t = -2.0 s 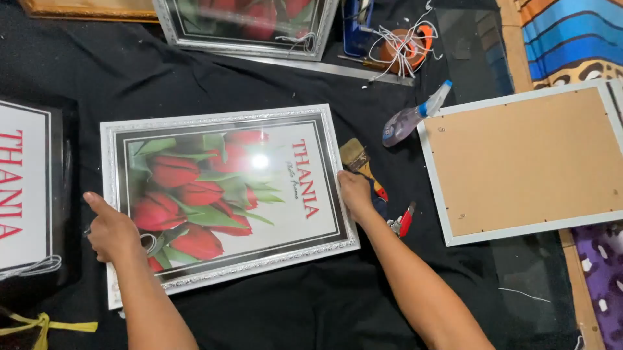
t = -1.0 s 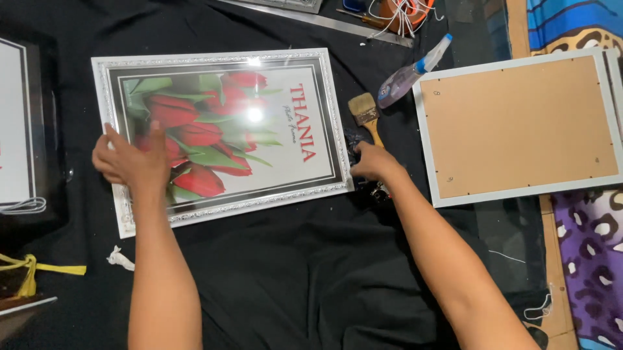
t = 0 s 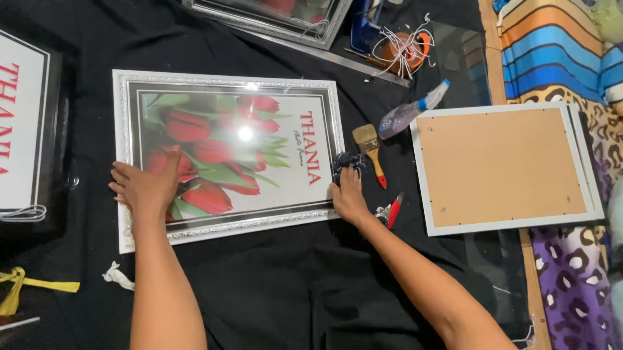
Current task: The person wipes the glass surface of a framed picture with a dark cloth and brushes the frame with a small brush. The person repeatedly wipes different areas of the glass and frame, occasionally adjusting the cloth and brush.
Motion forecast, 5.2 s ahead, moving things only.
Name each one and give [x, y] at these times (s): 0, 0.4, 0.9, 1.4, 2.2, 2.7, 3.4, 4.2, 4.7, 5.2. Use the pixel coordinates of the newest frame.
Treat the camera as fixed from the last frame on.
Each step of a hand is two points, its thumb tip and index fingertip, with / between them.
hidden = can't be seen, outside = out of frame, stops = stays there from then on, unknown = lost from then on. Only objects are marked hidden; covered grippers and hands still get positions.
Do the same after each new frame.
dark navy cloth: [349, 165] [337, 85] [346, 128] [352, 195] [206, 222] [177, 229] [313, 209] [127, 230] [112, 185] [110, 75]
left hand: [176, 147]/[111, 167] [169, 136]/[109, 155] [155, 137]/[104, 159] [143, 228]/[120, 228] [148, 256]/[112, 232] [155, 261]/[114, 233] [159, 255]/[117, 243] [152, 264]/[90, 240] [153, 264]/[96, 237] [152, 261]/[97, 236]
right hand: [333, 184]/[344, 167] [327, 95]/[335, 87] [344, 146]/[341, 141] [353, 217]/[347, 205] [233, 249]/[208, 243] [212, 255]/[188, 247] [339, 236]/[318, 227] [158, 261]/[128, 245] [139, 206]/[127, 190] [128, 92]/[135, 85]

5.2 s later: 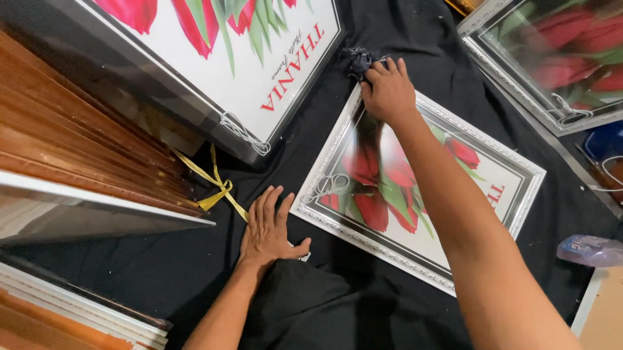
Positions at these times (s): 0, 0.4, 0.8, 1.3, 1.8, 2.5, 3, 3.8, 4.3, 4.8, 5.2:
dark navy cloth: [361, 63] [304, 174] [338, 224] [489, 273] [512, 241] [534, 165] [490, 139] [369, 53] [341, 132] [339, 212] [479, 284]
left hand: [306, 235]/[291, 194] [309, 237]/[284, 191] [316, 242]/[299, 196] [315, 242]/[309, 200] [306, 237]/[311, 201] [303, 236]/[306, 198] [308, 241]/[311, 199] [307, 241]/[305, 197] [306, 239]/[286, 189] [306, 243]/[300, 195] [307, 240]/[301, 195]
right hand: [363, 83]/[369, 79] [303, 199]/[303, 190] [349, 254]/[342, 239] [488, 293]/[489, 290] [485, 251]/[504, 238] [530, 173]/[533, 164] [478, 137]/[475, 133] [370, 55]/[367, 47] [321, 151]/[316, 143] [327, 244]/[319, 225] [455, 302]/[469, 276]

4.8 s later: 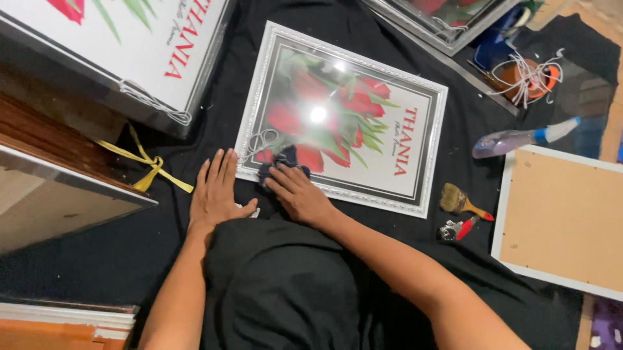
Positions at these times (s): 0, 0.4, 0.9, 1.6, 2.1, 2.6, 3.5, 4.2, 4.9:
dark navy cloth: [281, 164] [420, 198] [290, 163] [413, 185] [421, 193] [383, 185] [418, 164] [324, 125] [274, 102]
left hand: [257, 200]/[236, 153] [257, 197]/[237, 153] [258, 199]/[235, 153] [243, 188]/[229, 174] [231, 259]/[209, 250] [267, 87]/[231, 88] [291, 88]/[278, 113] [251, 68]/[246, 94] [252, 67]/[244, 74]
right hand: [278, 197]/[266, 180] [405, 218]/[413, 195] [265, 197]/[269, 170] [388, 197]/[402, 181] [397, 192]/[416, 184] [354, 187]/[375, 178] [401, 164]/[409, 160] [309, 147]/[313, 130] [241, 129]/[251, 102]

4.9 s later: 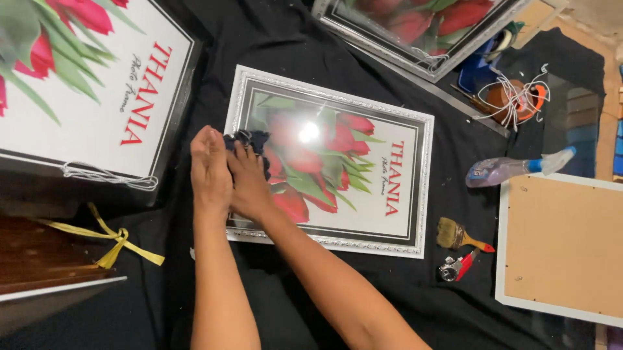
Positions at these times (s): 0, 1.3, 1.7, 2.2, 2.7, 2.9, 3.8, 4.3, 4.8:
dark navy cloth: [247, 147] [292, 118] [417, 124] [269, 85] [307, 84] [378, 100] [434, 191] [411, 241] [305, 233]
left hand: [211, 131]/[208, 129] [149, 142]/[188, 132] [158, 148]/[187, 144] [150, 148]/[185, 142] [174, 141]/[199, 136] [193, 138]/[212, 137] [218, 139]/[225, 137] [125, 190]/[164, 157] [82, 182]/[134, 150]
right hand: [213, 181]/[223, 149] [280, 143]/[283, 122] [399, 133]/[406, 124] [229, 98]/[257, 87] [290, 104]/[298, 84] [365, 112]/[372, 100] [423, 207]/[428, 194] [397, 279]/[400, 248] [306, 277]/[295, 256]

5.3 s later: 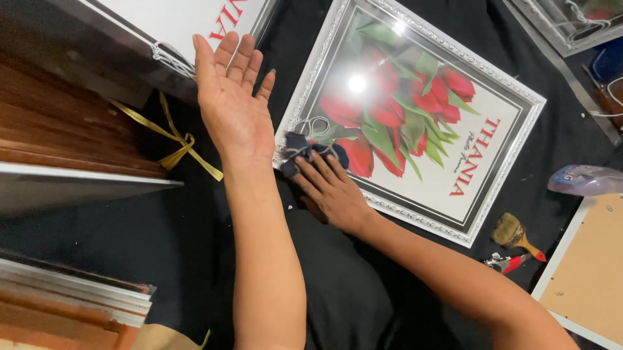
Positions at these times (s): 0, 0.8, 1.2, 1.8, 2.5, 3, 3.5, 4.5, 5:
dark navy cloth: [311, 157] [320, 158] [461, 220] [492, 194] [491, 63] outside [315, 67] outside outside
left hand: [194, 49]/[235, 33] [207, 55]/[222, 38] [256, 59]/[249, 38] [267, 49]/[266, 42] [249, 38]/[265, 49] [230, 38]/[254, 43] [229, 44]/[255, 45] [228, 49]/[256, 45] [224, 51]/[252, 47]
right hand: [301, 197]/[293, 172] [314, 200]/[305, 176] [445, 258]/[441, 232] [468, 207]/[494, 185] [462, 62]/[472, 55] outside [307, 108]/[301, 91] outside outside

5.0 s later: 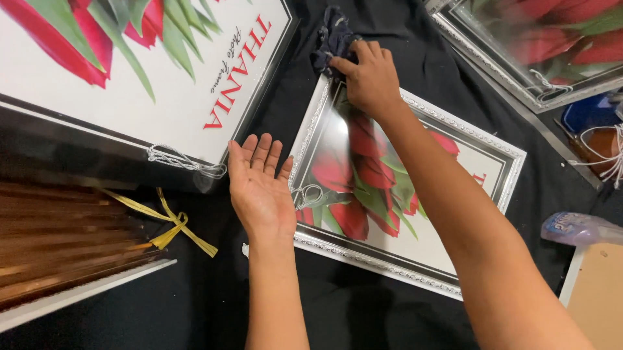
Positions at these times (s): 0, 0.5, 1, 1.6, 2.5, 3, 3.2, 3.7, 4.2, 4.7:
dark navy cloth: [334, 44] [364, 34] [475, 118] [519, 255] stops
small paintbrush with red-tipped handle: [534, 304] [534, 304] [534, 304] [534, 304] [515, 302] [547, 314] [565, 321] [520, 343] [295, 264] [307, 265]
left hand: [228, 149]/[253, 135] [224, 146]/[251, 133] [262, 135]/[276, 132] [317, 161]/[304, 170] [336, 211]/[280, 210] [340, 199]/[281, 196] [339, 200]/[284, 195] [267, 181]/[255, 170] [232, 208]/[235, 192] [262, 174]/[267, 159]
right hand: [350, 70]/[329, 59] [390, 57]/[377, 29] [474, 160]/[471, 132] [555, 292]/[579, 263] [523, 306]/[514, 294] [555, 318]/[548, 306] [558, 329]/[557, 316] [518, 330]/[512, 319] [296, 270]/[289, 253] [310, 273]/[306, 255]

